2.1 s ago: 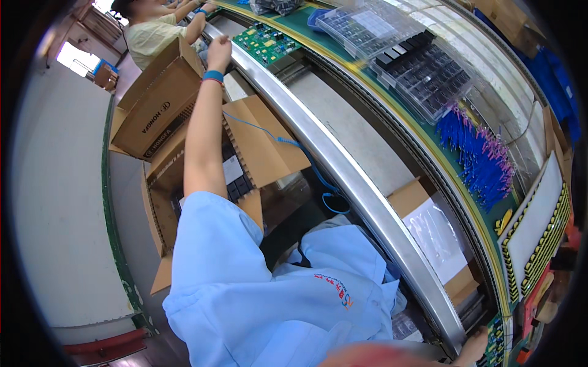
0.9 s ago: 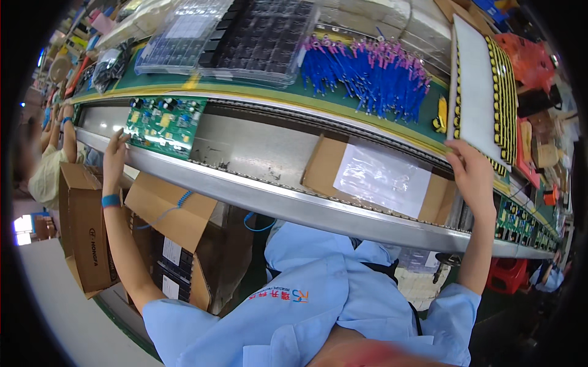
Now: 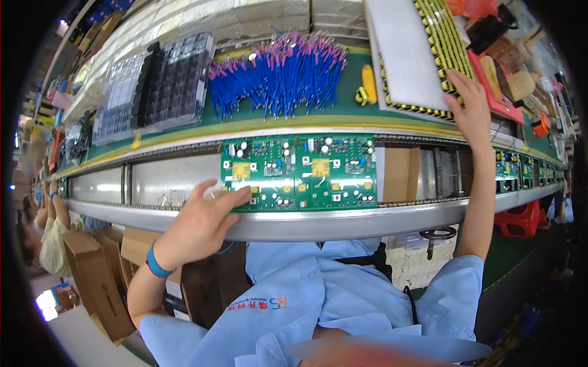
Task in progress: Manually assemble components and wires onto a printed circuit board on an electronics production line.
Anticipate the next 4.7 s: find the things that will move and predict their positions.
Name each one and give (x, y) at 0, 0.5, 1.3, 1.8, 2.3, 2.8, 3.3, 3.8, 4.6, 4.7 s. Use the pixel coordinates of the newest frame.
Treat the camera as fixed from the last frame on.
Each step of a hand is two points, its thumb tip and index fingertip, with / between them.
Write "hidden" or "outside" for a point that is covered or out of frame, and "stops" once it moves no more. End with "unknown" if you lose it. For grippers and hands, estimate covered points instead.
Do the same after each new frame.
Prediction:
yellow and black transformer: hidden hidden (459, 89) (394, 119) (379, 135) (363, 148) (358, 148) stops
yellow and black transformer: hidden hidden (464, 96) (401, 137) (393, 148) (385, 157) (397, 147) (394, 144) (396, 139) (384, 148)
blue wire with ring terminal: hidden hidden hidden hidden hidden (298, 106) (314, 124) (317, 134) (310, 117) (310, 117)
blue wire with ring terminal: hidden hidden hidden hidden hidden (304, 116) hidden hidden (235, 118) (229, 130)
left hand: (231, 216)/(246, 192) (283, 85)/(298, 80) (291, 75)/(298, 71) (289, 40)/(295, 39) outside (292, 116)/(291, 110) (308, 125)/(300, 122) (314, 121)/(306, 120) (234, 128)/(223, 102) (225, 132)/(215, 125)
right hand: (451, 95)/(452, 73) (450, 94)/(451, 76) (463, 93)/(464, 78) (403, 121)/(387, 109) (383, 144)/(378, 126) (368, 159)/(366, 138) (375, 163)/(375, 149) (385, 163)/(381, 150) (392, 152)/(389, 143) (381, 163)/(378, 150)

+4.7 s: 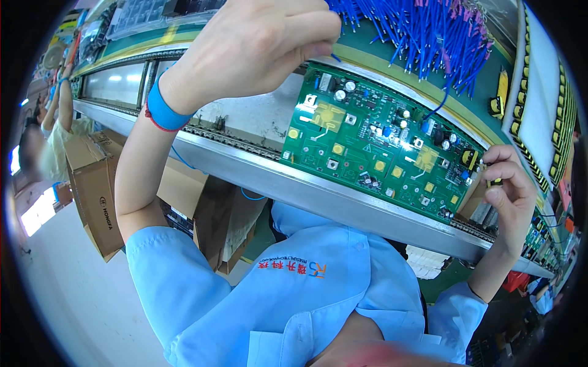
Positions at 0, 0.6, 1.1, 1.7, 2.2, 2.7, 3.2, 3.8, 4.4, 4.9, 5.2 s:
yellow and black transformer: (494, 182) (476, 181) (462, 169) (394, 111) (391, 107) (390, 114) stops
black relay: hidden hidden hidden hidden hidden (159, 17) (157, 5) outside (438, 187) (415, 191) (414, 193)
black relay: hidden hidden hidden hidden hidden outside outside outside (459, 201) (420, 212) (457, 210)
black relay: hidden hidden hidden hidden hidden hidden hidden hidden hidden outside (268, 27)
left hand: (327, 56)/(315, 40) (315, 61)/(313, 63) (330, 79)/(312, 77) (330, 23)/(328, 7) (297, 6)/outside (90, 340)/(119, 300) (98, 362)/(117, 319) outside outside outside (247, 59)/(271, 9)
right hand: (485, 195)/(484, 174) (465, 197)/(461, 175) (459, 181)/(450, 161) (406, 128)/(391, 94) (404, 122)/(384, 79) outside (185, 19)/outside outside (428, 202)/(435, 165) (412, 203)/(418, 169) (431, 208)/(442, 184)

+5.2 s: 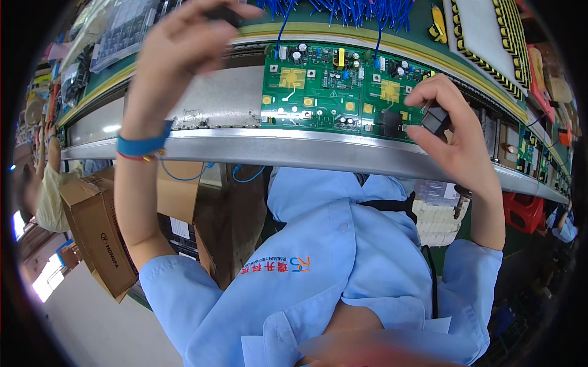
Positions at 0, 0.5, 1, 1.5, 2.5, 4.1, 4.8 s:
green circuit board: (354, 90) (354, 90) (354, 90) (354, 90) (360, 96) (514, 142) hidden
black relay: (435, 120) (445, 136) (441, 138) (424, 130) (420, 131) (420, 131) hidden
black relay: (225, 16) (321, 112) (327, 117) (327, 117) (327, 117) (327, 117) hidden
black relay: hidden hidden (283, 106) (268, 92) (283, 115) (479, 141) hidden
left hand: (213, 40)/(225, 6) (316, 130)/(329, 98) (302, 139)/(317, 91) (275, 98)/(284, 67) (275, 122)/(289, 94) (360, 106)/(366, 101) (387, 108)/(392, 107)
right hand: (412, 132)/(409, 99) (430, 158)/(430, 111) (434, 152)/(434, 114) (426, 147)/(421, 108) (433, 141)/(438, 106) (455, 142)/(455, 134) (512, 153)/(515, 143)

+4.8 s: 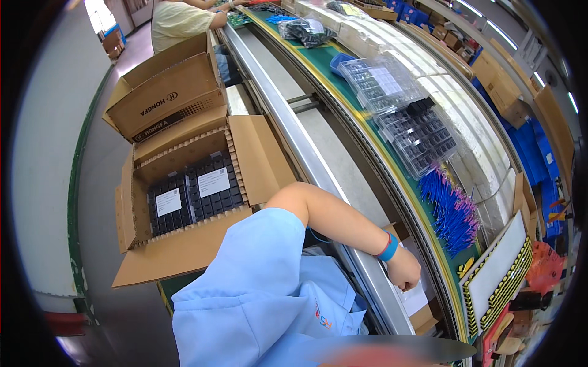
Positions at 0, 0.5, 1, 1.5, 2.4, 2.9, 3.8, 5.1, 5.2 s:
green circuit board: (237, 18) (237, 18) (237, 18) (237, 18) (298, 100) (356, 169) (393, 234) (397, 258) (397, 258)
left hand: (399, 289)/(401, 291) (401, 286)/(402, 288) (418, 285)/(420, 288) (355, 50)/(358, 47) (277, 74)/(271, 71) (332, 162)/(333, 136) (363, 246)/(388, 220) (413, 104)/(430, 85) (419, 87)/(421, 74)
right hand: outside/(446, 365) outside outside outside (491, 295)/(492, 291) (474, 222)/(474, 219) (427, 117)/(417, 99) (491, 115)/(481, 111) unknown

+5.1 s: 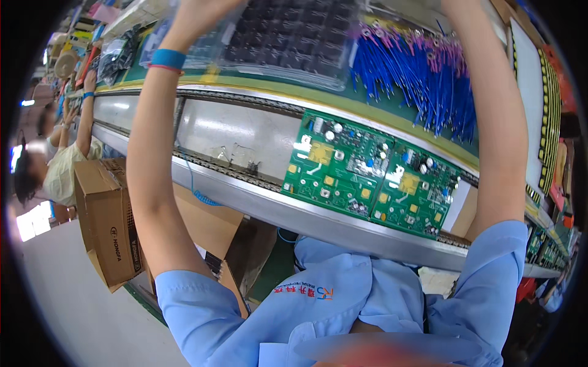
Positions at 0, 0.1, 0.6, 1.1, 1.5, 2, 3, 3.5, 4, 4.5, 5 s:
black relay: hidden hidden (352, 172) (349, 195) (381, 208) stops
black relay: hidden hidden (336, 177) (358, 197) (373, 211) (368, 185) (344, 182) (347, 200) stops
black relay: hidden hidden (507, 147) (478, 223) (472, 245) (438, 238) (427, 229) stops
black relay: hidden hidden (520, 154) (494, 223) (487, 235) (446, 249) (452, 248) (465, 248) (466, 252) (456, 240) (450, 238)
left hand: outside outside (335, 194)/(359, 152) (330, 202)/(361, 183) (368, 217)/(396, 200) (379, 197)/(388, 154) (333, 194)/(342, 156) (327, 200)/(353, 181) (379, 103)/(396, 91) (413, 79)/(430, 79) (402, 55)/(408, 49)

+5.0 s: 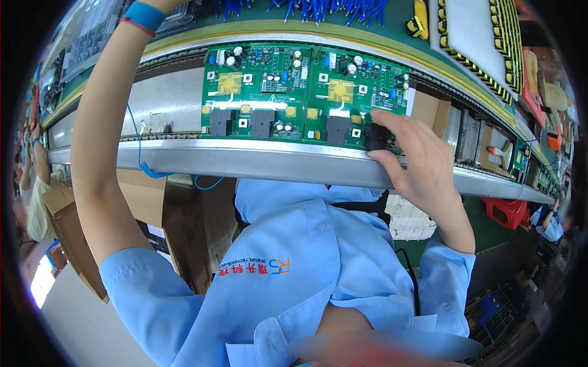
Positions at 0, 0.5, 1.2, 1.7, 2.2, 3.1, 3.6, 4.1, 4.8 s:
blue wire with ring terminal: hidden outside (319, 49) (300, 24) (300, 21) (300, 14) stops
blue wire with ring terminal: hidden outside hidden hidden hidden (268, 33) (213, 57) (214, 56) (208, 53)
yellow and black transformer: hidden hidden (498, 44) (500, 46) (416, 74) (380, 76) stops
left hand: outside outside (306, 46)/(322, 44) (303, 57)/(319, 48) (342, 45)/(356, 40) (240, 40)/(244, 34) (219, 36)/(218, 37) (210, 42)/(204, 41) (216, 48)/(213, 37)
right hand: (378, 153)/(373, 115) (498, 52)/(508, 38) (497, 49)/(499, 36) (498, 53)/(499, 38) (421, 86)/(427, 65) (452, 54)/(459, 29) (505, 55)/(506, 41) (505, 54)/(507, 44) (512, 51)/(510, 45)

